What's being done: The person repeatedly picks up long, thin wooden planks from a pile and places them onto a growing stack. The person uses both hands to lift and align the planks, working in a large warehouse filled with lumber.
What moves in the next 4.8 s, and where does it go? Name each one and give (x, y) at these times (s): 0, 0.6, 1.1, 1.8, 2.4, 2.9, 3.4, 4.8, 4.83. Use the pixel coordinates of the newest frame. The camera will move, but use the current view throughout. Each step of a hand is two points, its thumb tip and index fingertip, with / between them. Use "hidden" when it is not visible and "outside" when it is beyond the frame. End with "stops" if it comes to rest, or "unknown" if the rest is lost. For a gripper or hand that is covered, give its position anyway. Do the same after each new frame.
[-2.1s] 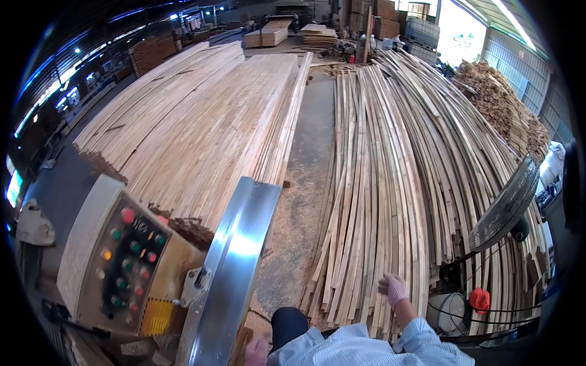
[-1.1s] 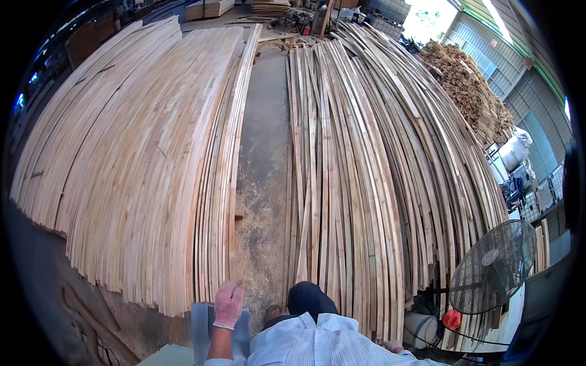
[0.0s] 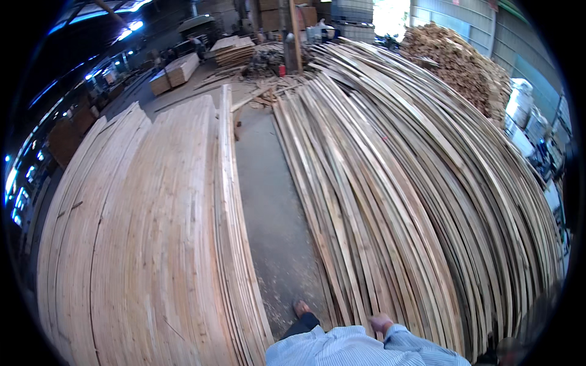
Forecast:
long thin wooden plank: hidden hidden hidden hidden (217, 137) (225, 161) (228, 160) (227, 132) (228, 130)
left hand: (269, 361)/(269, 364) (233, 240)/(232, 243) (228, 192)/(228, 195) (213, 148)/(214, 151) (244, 108)/(247, 111) (261, 106)/(263, 109) (240, 140)/(237, 144) (230, 130)/(226, 136) (229, 125)/(225, 130)
right hand: (372, 326)/(372, 324) (338, 249)/(341, 251) (282, 140)/(283, 142) (240, 123)/(243, 124) (221, 123)/(215, 124) (220, 125)/(220, 126) (226, 102)/(221, 105) (231, 101)/(228, 106) (231, 101)/(229, 106)

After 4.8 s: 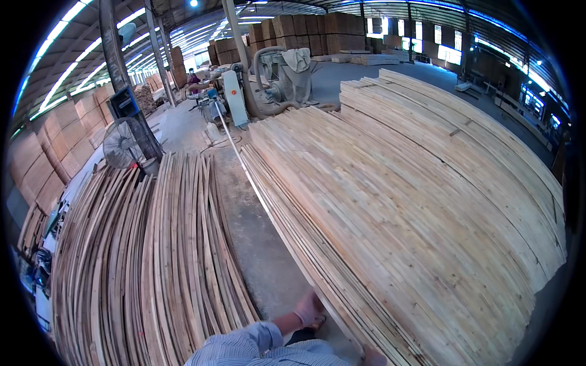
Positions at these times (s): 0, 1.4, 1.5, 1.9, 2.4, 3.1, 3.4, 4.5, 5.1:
long thin wooden plank: (289, 249) (270, 229) (268, 226) (264, 214) hidden hidden hidden hidden hidden
long thin knotted wooden plank: hidden hidden hidden hidden hidden hidden hidden (343, 301) (332, 314)
left hand: (315, 287)/(326, 288) (307, 306)/(309, 311) (313, 318)/(315, 321) (283, 261)/(290, 267) (284, 264)/(289, 270) (286, 276)/(289, 282) (266, 306)/(266, 310) outside (331, 322)/(344, 326)
right hand: (363, 362)/(365, 353) (332, 347)/(337, 346) (325, 331)/(329, 334) (305, 343)/(301, 325) outside outside (400, 357)/(403, 353) outside/(406, 364) outside

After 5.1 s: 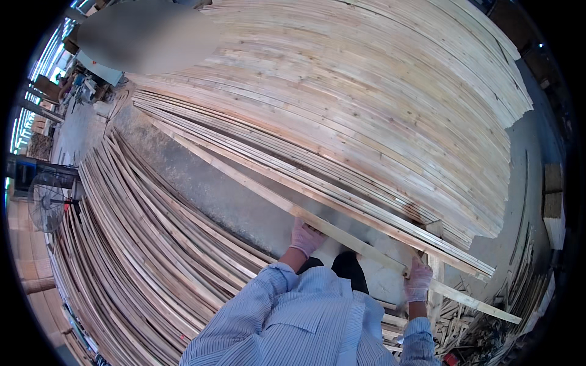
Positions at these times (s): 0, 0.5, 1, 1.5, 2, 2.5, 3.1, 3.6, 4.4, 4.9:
long thin knotted wooden plank: (293, 209) (257, 206) (270, 222) (265, 212) (268, 206) (263, 204) (242, 184) (229, 149) (191, 211) (176, 208)
broken piece of wooden plank: hidden hidden hidden hidden hidden hidden hidden hidden (310, 189) (266, 203)
left hand: (299, 218)/(314, 215) (283, 219)/(299, 213) (277, 226)/(289, 221) (258, 214)/(267, 208) (268, 209)/(275, 206) (249, 203)/(258, 198) (220, 190)/(237, 182) (212, 154)/(230, 143) (247, 254)/(255, 246) (248, 262)/(258, 257)
right hand: (408, 277)/(417, 259) (445, 296)/(453, 289) (426, 300)/(433, 289) (429, 310)/(434, 300) (435, 319)/(441, 310) (442, 303)/(449, 299) (413, 304)/(415, 298) (409, 305)/(409, 299) (392, 277)/(382, 268) (306, 245)/(307, 240)

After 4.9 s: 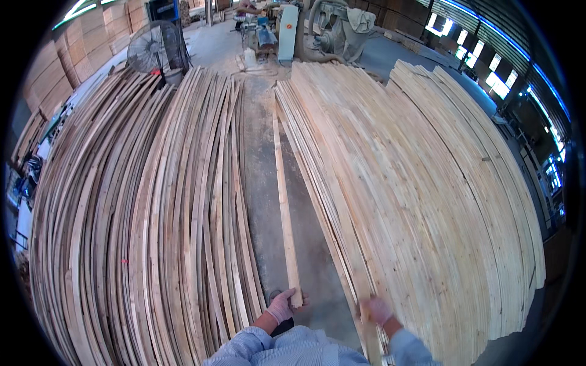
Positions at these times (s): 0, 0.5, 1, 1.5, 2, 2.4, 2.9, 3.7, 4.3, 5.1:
long thin knotted wooden plank: (284, 203) (287, 201) (297, 191) (295, 186) (281, 204) (276, 222) (215, 246) (125, 256) hidden hidden
broken piece of wooden plank: (357, 265) (343, 258) (323, 229) (297, 227) hidden hidden hidden hidden hidden hidden
left hand: (294, 289)/(302, 292) (302, 285)/(311, 288) (310, 275)/(325, 278) (310, 270)/(316, 275) (300, 336)/(285, 332) outside outside outside unknown
right hand: (358, 310)/(358, 308) (344, 264)/(343, 258) (303, 233)/(310, 230) (300, 237)/(300, 234) (282, 234)/(277, 242) (277, 266)/(276, 269) (240, 329)/(238, 327) (204, 337)/(202, 332) unknown

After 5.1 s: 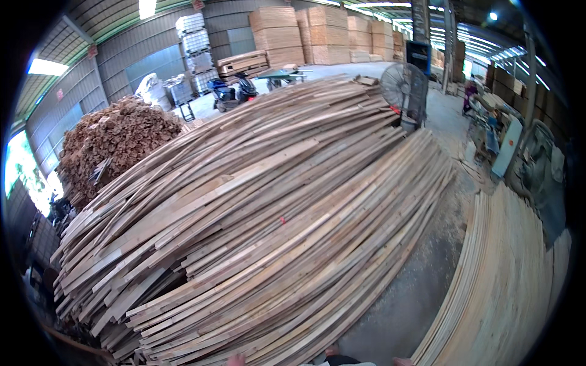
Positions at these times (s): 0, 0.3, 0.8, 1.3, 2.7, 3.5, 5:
left hand: (241, 343)/(235, 339) (253, 329)/(252, 325) outside outside outside outside outside
right hand: (378, 353)/(381, 348) outside outside outside outside outside unknown

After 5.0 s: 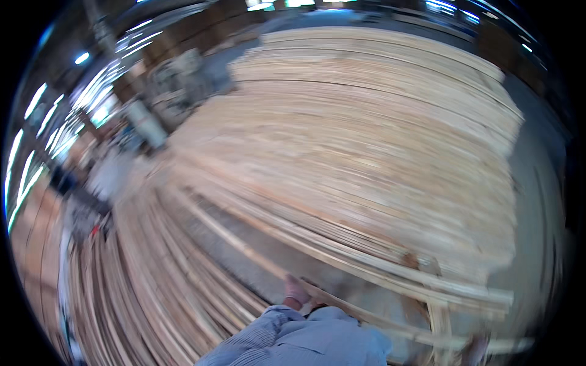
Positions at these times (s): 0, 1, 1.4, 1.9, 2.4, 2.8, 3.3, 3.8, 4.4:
long thin wooden plank: (279, 272) (237, 265) (218, 248) (188, 210) (238, 240) (211, 215) (185, 189) (185, 189) hidden
long thin wooden plank: hidden hidden hidden hidden (358, 271) (358, 271) (358, 271) (319, 247) (308, 250)
left hand: (286, 273)/(304, 276) (275, 283)/(298, 282) (232, 245)/(252, 243) (197, 213)/(209, 211) (271, 266)/(280, 270) (246, 244)/(246, 243) (224, 291)/(219, 287) (229, 306)/(241, 312) (244, 298)/(253, 303)
right hand: (471, 340)/(477, 334) (387, 349)/(393, 330) (425, 362)/(434, 344) (351, 329)/(368, 325) (277, 271)/(287, 265) (354, 310)/(361, 313) (388, 327)/(389, 332) (406, 295)/(403, 298) (405, 311)/(403, 308)

